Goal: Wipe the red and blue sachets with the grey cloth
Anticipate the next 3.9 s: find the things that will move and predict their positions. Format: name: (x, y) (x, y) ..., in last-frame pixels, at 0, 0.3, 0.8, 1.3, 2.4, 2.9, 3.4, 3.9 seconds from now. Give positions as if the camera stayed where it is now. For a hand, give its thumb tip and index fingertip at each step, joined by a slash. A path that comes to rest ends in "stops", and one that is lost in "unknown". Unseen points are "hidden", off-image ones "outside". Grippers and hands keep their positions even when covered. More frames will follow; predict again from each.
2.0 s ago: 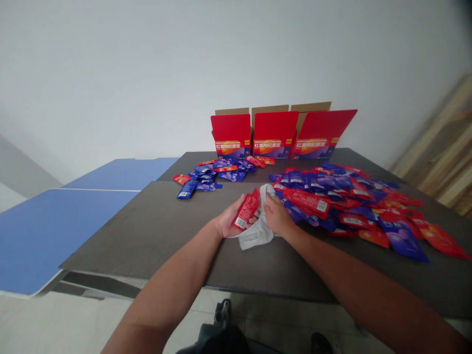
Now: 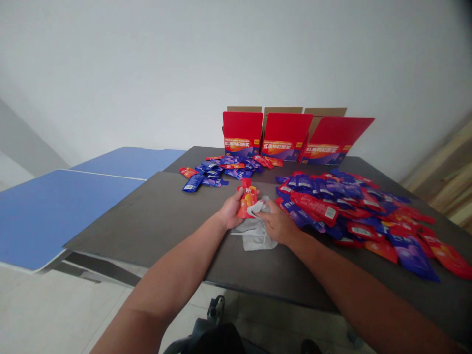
red sachet: (248, 201) (252, 208) (253, 210) (246, 203) (249, 207) (249, 204) (251, 209) (238, 200)
left hand: (245, 188)/(257, 190) (252, 194)/(263, 201) (254, 196)/(265, 205) (243, 187)/(256, 200) (248, 189)/(259, 203) (249, 192)/(256, 205) (254, 193)/(259, 212) (239, 188)/(245, 193)
right hand: (265, 219)/(251, 212) (268, 213)/(256, 203) (273, 204)/(269, 192) (259, 224)/(246, 218) (269, 209)/(263, 196) (258, 223)/(246, 215) (265, 208)/(261, 195) (262, 208)/(258, 195)

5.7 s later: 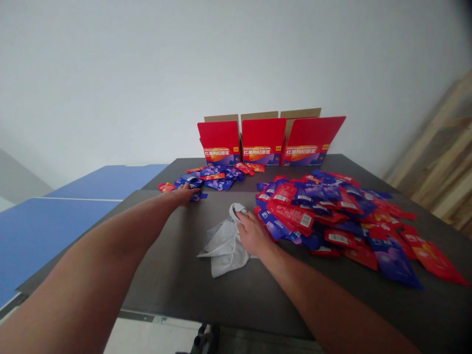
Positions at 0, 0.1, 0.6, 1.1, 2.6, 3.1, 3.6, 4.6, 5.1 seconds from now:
grey cloth: (226, 245) (226, 246) (226, 245) (230, 249) (239, 239) (230, 254) (238, 245) (238, 242) (243, 237)
blue sachet: (197, 196) (197, 196) (194, 194) (216, 212) (226, 221) (227, 216) (228, 227) (224, 220) (225, 217)
left hand: (202, 197)/(200, 189) (197, 204)/(200, 190) (205, 192)/(206, 187) (209, 198)/(224, 200) (228, 205)/(237, 220) (230, 206)/(235, 218) (235, 214)/(240, 227) (226, 216)/(238, 207) (226, 220)/(236, 203)
right hand: (239, 223)/(233, 211) (239, 223)/(233, 211) (239, 223)/(233, 211) (239, 225)/(231, 211) (250, 215)/(248, 203) (233, 236)/(221, 226) (246, 219)/(244, 205) (245, 225)/(235, 212) (253, 217)/(249, 201)

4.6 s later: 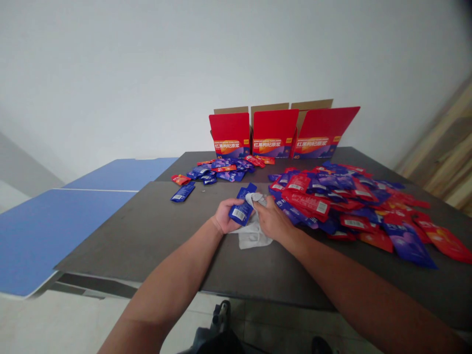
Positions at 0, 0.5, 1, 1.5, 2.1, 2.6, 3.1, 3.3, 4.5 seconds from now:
blue sachet: (243, 206) (244, 203) (244, 201) (248, 210) (243, 201) (245, 209) (243, 208) (238, 201) (240, 196)
left hand: (243, 203)/(254, 195) (243, 206)/(252, 190) (243, 196)/(249, 190) (249, 205)/(257, 199) (242, 192)/(252, 197) (246, 193)/(254, 209) (245, 199)/(255, 202) (237, 192)/(249, 190) (239, 192)/(242, 186)
right hand: (261, 212)/(250, 200) (268, 204)/(263, 189) (262, 214)/(248, 205) (270, 204)/(264, 189) (251, 224)/(236, 218) (259, 213)/(251, 200) (265, 203)/(262, 190) (256, 218)/(244, 209) (258, 219)/(243, 211)

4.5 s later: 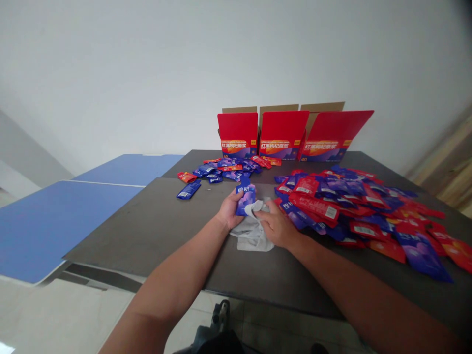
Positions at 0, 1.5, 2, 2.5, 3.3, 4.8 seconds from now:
blue sachet: (246, 197) (285, 195) (315, 194) stops
blue sachet: (189, 190) (189, 190) (189, 190) (189, 190) (213, 190) (251, 212)
left hand: (246, 192)/(248, 186) (290, 196)/(293, 188) (325, 202)/(325, 204) (262, 182)/(266, 180) (216, 183)/(215, 185) (250, 195)/(259, 214)
right hand: (263, 221)/(249, 212) (261, 209)/(255, 198) unknown

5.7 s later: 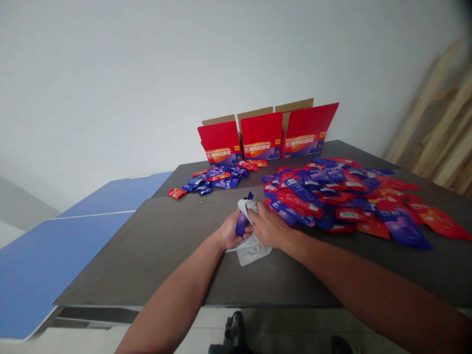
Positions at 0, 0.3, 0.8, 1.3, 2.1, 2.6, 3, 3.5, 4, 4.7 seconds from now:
grey cloth: (251, 244) (254, 240) (249, 244) (256, 231) (245, 240) (245, 240) (249, 238) (252, 236) (248, 242) (254, 237)
blue sachet: (242, 220) (244, 221) (231, 207) (240, 215) (232, 208) (241, 205) (240, 213) (240, 212) (234, 203) (244, 213)
left hand: (245, 205)/(251, 217) (250, 210)/(253, 222) (229, 201)/(241, 197) (241, 210)/(248, 205) (232, 195)/(242, 198) (239, 201)/(252, 204) (238, 202)/(251, 213) (239, 204)/(252, 209) (233, 200)/(244, 199) (241, 205)/(249, 206)
right hand: (253, 225)/(243, 209) (259, 215)/(256, 198) (253, 230)/(238, 222) (259, 217)/(251, 203) (252, 235)/(239, 228) (252, 235)/(236, 225) (255, 224)/(244, 208) (261, 212)/(255, 196) (256, 228)/(239, 222) (260, 215)/(252, 198)

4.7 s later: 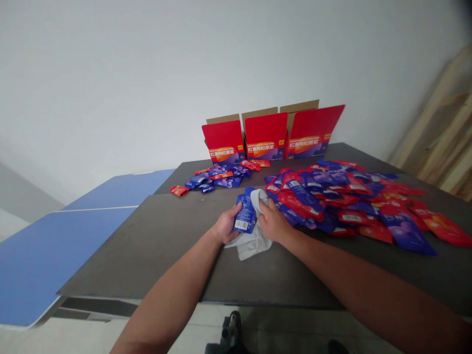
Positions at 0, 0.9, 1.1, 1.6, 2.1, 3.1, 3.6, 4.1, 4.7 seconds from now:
grey cloth: (254, 236) (245, 241) (244, 240) (243, 241) (244, 241) (244, 241) (245, 240) (248, 242) (253, 240)
blue sachet: (246, 212) (241, 191) (250, 189) (258, 192) stops
blue sachet: hidden hidden hidden hidden (205, 182) (216, 204) (216, 197) (234, 203) (243, 214)
left hand: (243, 204)/(251, 205) (242, 195)/(237, 192) (251, 198)/(239, 194) (244, 183)/(238, 189) (216, 187)/(197, 183) (213, 220)/(204, 211) (220, 202)/(211, 200) (228, 197)/(241, 202) (243, 202)/(254, 213)
right hand: (261, 214)/(254, 197) (252, 229)/(240, 225) (253, 229)/(241, 224) (253, 229)/(241, 224) (253, 229)/(241, 223) (253, 227)/(241, 220) (253, 226)/(241, 216) (254, 227)/(238, 215) (255, 212)/(249, 201)

